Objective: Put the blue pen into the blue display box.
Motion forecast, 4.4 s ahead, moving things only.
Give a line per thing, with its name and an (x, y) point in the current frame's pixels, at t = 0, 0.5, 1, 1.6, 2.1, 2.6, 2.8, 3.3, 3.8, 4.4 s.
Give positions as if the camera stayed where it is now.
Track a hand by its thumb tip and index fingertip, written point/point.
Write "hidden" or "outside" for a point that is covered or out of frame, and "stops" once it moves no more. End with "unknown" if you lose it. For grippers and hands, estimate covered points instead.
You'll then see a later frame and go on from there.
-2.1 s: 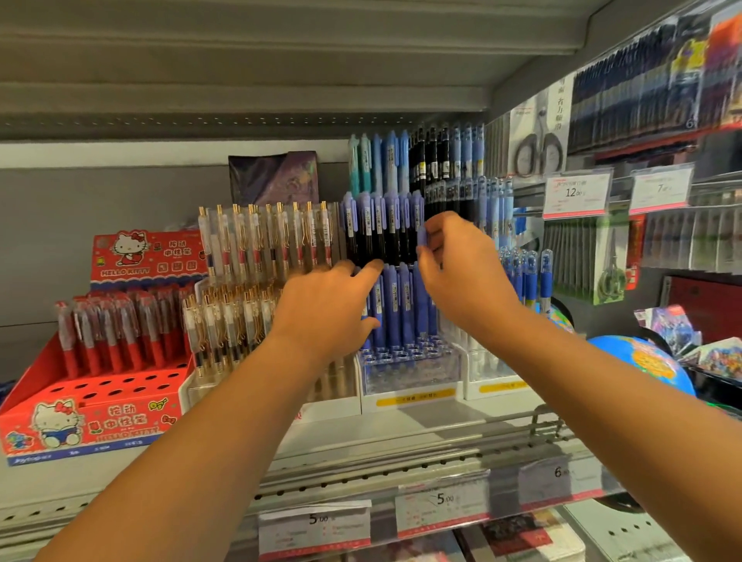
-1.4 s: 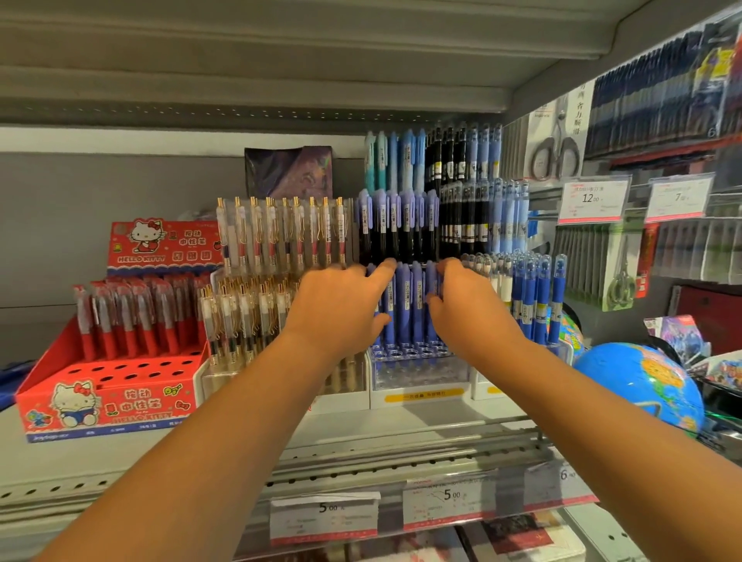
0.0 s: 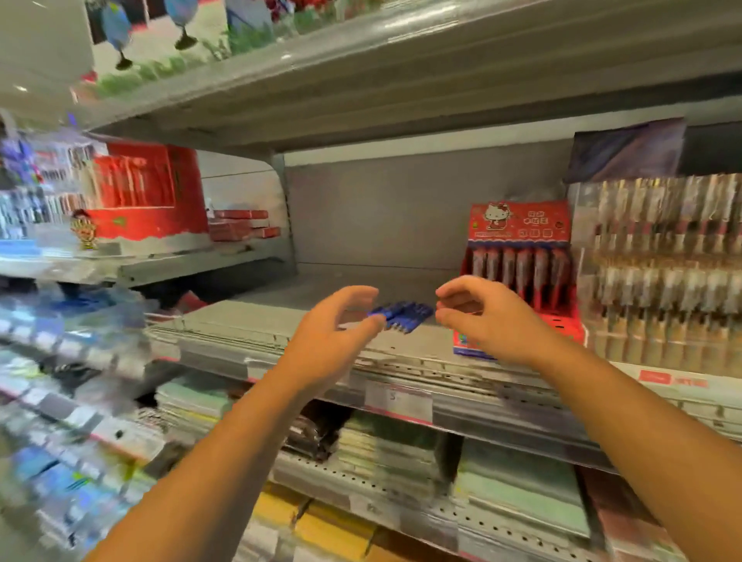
bunch of blue pens: (400, 315) (400, 315) (400, 315) (393, 323) (381, 319) (393, 306) (395, 269) (508, 290) outside outside
blue pen: hidden hidden (414, 326) (421, 328) (422, 325) (416, 289) (426, 280) (636, 307) outside outside
left hand: (382, 313)/(385, 290) (369, 285)/(369, 281) (402, 304)/(382, 317) (409, 317)/(394, 322) (392, 319)/(381, 317) (383, 308)/(398, 308) (391, 274)/(387, 280) (532, 319)/(510, 299) outside outside
right hand: (436, 314)/(434, 299) (383, 287)/(393, 282) (413, 314)/(418, 315) (420, 313)/(426, 321) (428, 308)/(424, 309) (415, 293)/(417, 280) (426, 280)/(422, 263) (628, 309)/(613, 267) outside outside

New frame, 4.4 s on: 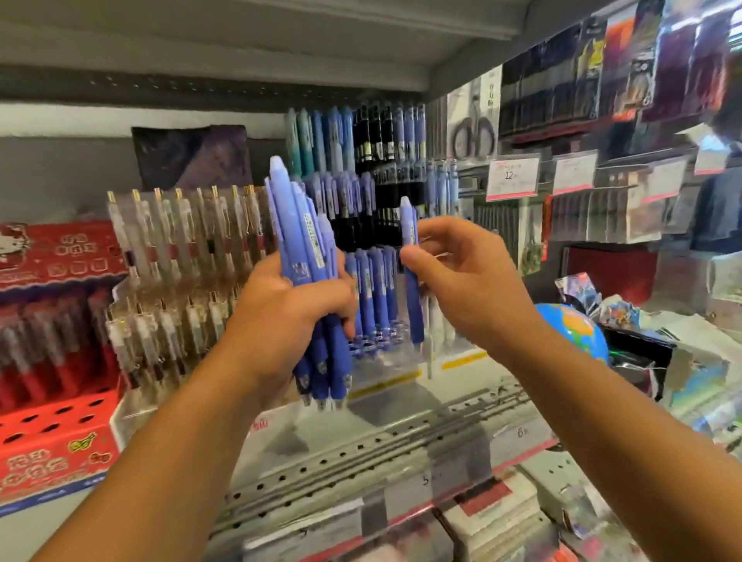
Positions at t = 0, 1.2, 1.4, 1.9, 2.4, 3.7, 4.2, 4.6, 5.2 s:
bunch of blue pens: (310, 284) (318, 334) (312, 333) (308, 339) (308, 337) (292, 331) (294, 333) (292, 330) (303, 334)
blue pen: (413, 272) (395, 289) (393, 289) (393, 291) hidden hidden hidden hidden hidden
blue pen: hidden hidden hidden hidden (338, 331) (337, 305) (338, 305) (331, 306) (331, 306)
left hand: (352, 310)/(343, 290) (349, 313)/(326, 267) (345, 310)/(320, 263) (344, 309)/(328, 278) (349, 309)/(339, 279) (313, 298)/(303, 277) (318, 301)/(308, 282) (316, 297)/(304, 275) (336, 304)/(323, 277)
right hand: (403, 248)/(405, 236) (396, 277)/(391, 236) (404, 288)/(392, 235) (410, 295)/(400, 233) (315, 294)/(324, 283) (333, 260)/(323, 245) (334, 268)/(326, 257) (331, 281)/(323, 255) (325, 293)/(324, 285)

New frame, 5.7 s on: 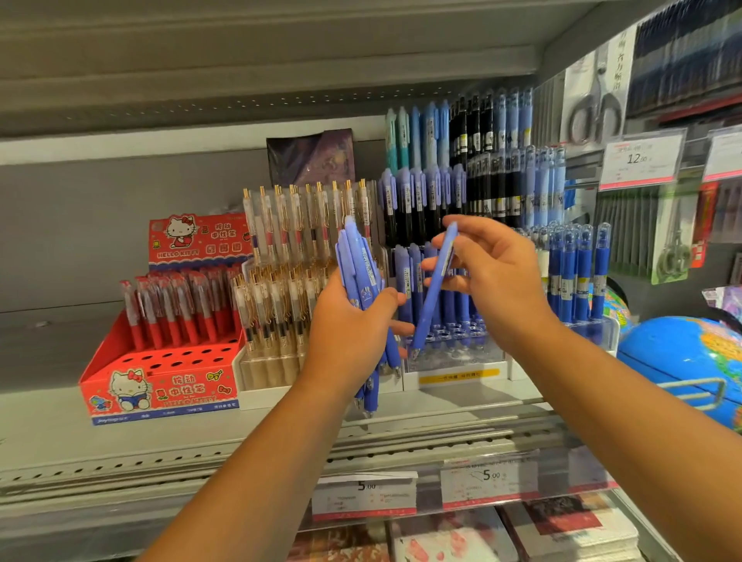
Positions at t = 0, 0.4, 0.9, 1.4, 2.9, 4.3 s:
bunch of blue pens: (364, 311) (370, 309) (371, 310) (372, 311) (354, 300) (371, 306)
blue pen: (435, 287) (443, 274) (427, 290) (419, 290) stops
blue pen: hidden hidden hidden hidden (453, 284) (434, 290)
left hand: (394, 286)/(386, 269) (400, 282)/(393, 279) (403, 287)/(394, 273) (405, 289)/(396, 277) (381, 269)/(386, 269) (410, 285)/(399, 277)
right hand: (458, 235)/(442, 220) (471, 227)/(459, 210) (439, 258)/(434, 239) (427, 278)/(423, 256) (470, 233)/(456, 224) (443, 261)/(436, 244)

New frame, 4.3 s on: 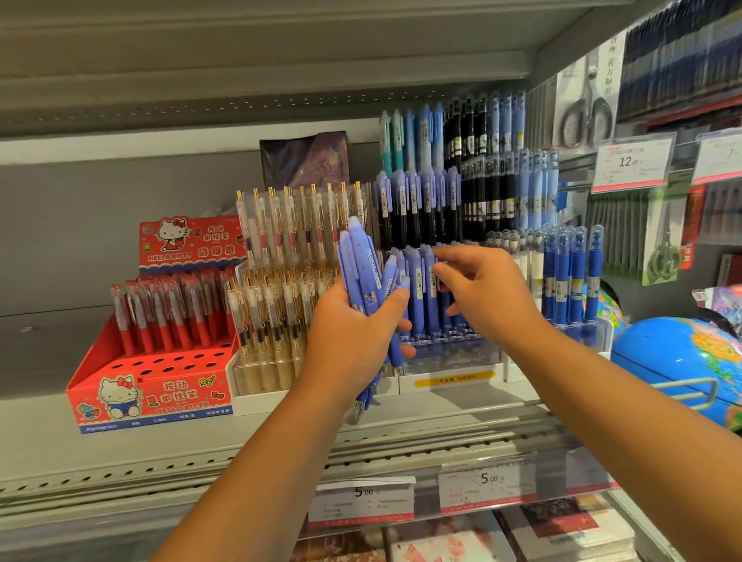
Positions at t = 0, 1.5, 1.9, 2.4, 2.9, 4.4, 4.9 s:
blue pen: hidden (402, 314) (444, 280) (459, 271) (452, 290) hidden (448, 290)
blue pen: hidden hidden hidden hidden hidden (449, 282) (474, 267)
left hand: (406, 288)/(396, 279) (396, 278)/(393, 281) (390, 275)/(397, 290) (390, 279)/(379, 258) (399, 286)/(395, 283) (401, 288)/(403, 283) (404, 284)/(405, 285)
right hand: (439, 263)/(432, 246) (408, 295)/(418, 282) (461, 245)/(463, 206) (469, 243)/(468, 197) (460, 260)/(444, 235) (476, 235)/(475, 220) (489, 228)/(484, 205)

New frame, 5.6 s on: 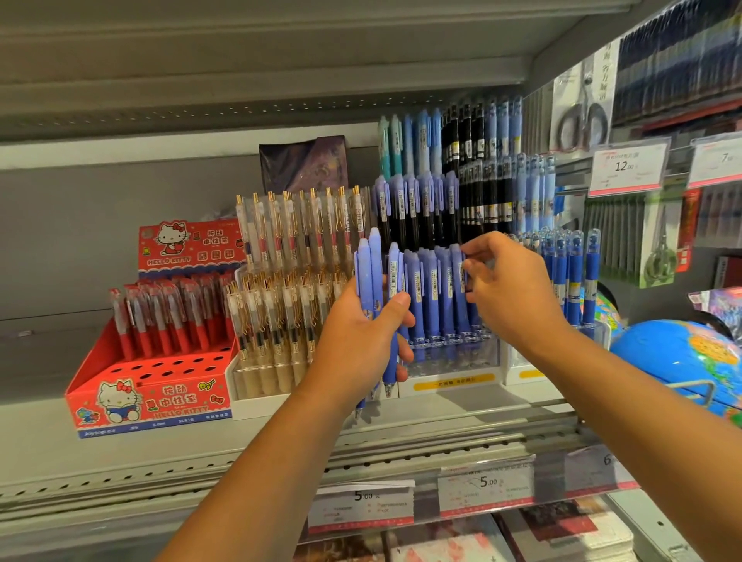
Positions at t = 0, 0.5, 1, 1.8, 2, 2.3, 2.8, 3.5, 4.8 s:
blue pen: hidden hidden (402, 316) (422, 305) (452, 290) (484, 266) (478, 287) (477, 291) hidden
left hand: (405, 292)/(399, 276) (413, 298)/(404, 276) (421, 300)/(406, 286) (393, 285)/(396, 275) (386, 280)/(392, 275) (388, 279)/(398, 283) (388, 282)/(400, 295) (387, 296)/(402, 293) (397, 283)/(413, 285)
right hand: (470, 255)/(462, 249) (481, 272)/(472, 261) (421, 263)/(424, 250) (438, 262)/(443, 241) (466, 244)/(472, 222) (494, 225)/(503, 202) (479, 253)/(476, 234) (493, 265)/(487, 235) (423, 253)/(426, 253)

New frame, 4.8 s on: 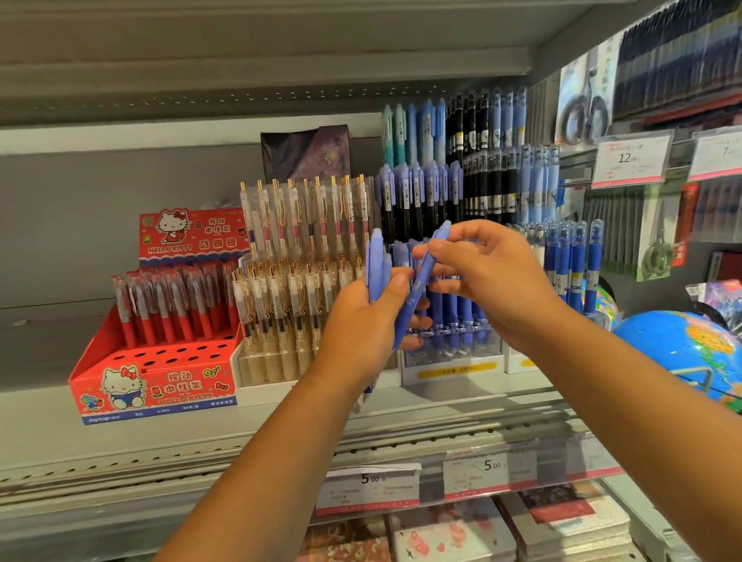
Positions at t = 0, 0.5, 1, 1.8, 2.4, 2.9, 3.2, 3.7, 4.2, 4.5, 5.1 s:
bunch of blue pens: (374, 307) (360, 298) (365, 299) (384, 311) (392, 314) hidden hidden hidden hidden hidden hidden
blue pen: (420, 286) (439, 266) (413, 284) (414, 290) (411, 291) stops
blue pen: hidden hidden hidden hidden (403, 323) (434, 275) (439, 265) (424, 290) stops
blue pen: hidden hidden hidden hidden hidden (368, 294) (381, 310) (406, 313) (414, 317) (425, 313) (464, 265)
left hand: (404, 271)/(420, 273) (384, 257)/(387, 274) (377, 261)/(393, 266) (399, 268)/(406, 259) (419, 282)/(417, 270) (389, 261)/(397, 275) (380, 270)/(405, 273) (411, 281)/(408, 265) (415, 287)/(411, 268) (432, 289)/(429, 267) (425, 304)/(421, 225)
right hand: (429, 241)/(432, 241) (445, 223)/(459, 205) (409, 250)/(416, 241) (426, 248)/(418, 237) (405, 269)/(411, 276) (445, 221)/(446, 209) (451, 215)/(449, 198) (422, 255)/(421, 241) (431, 243)/(428, 231) (418, 264)/(425, 253) (480, 214)/(487, 205)

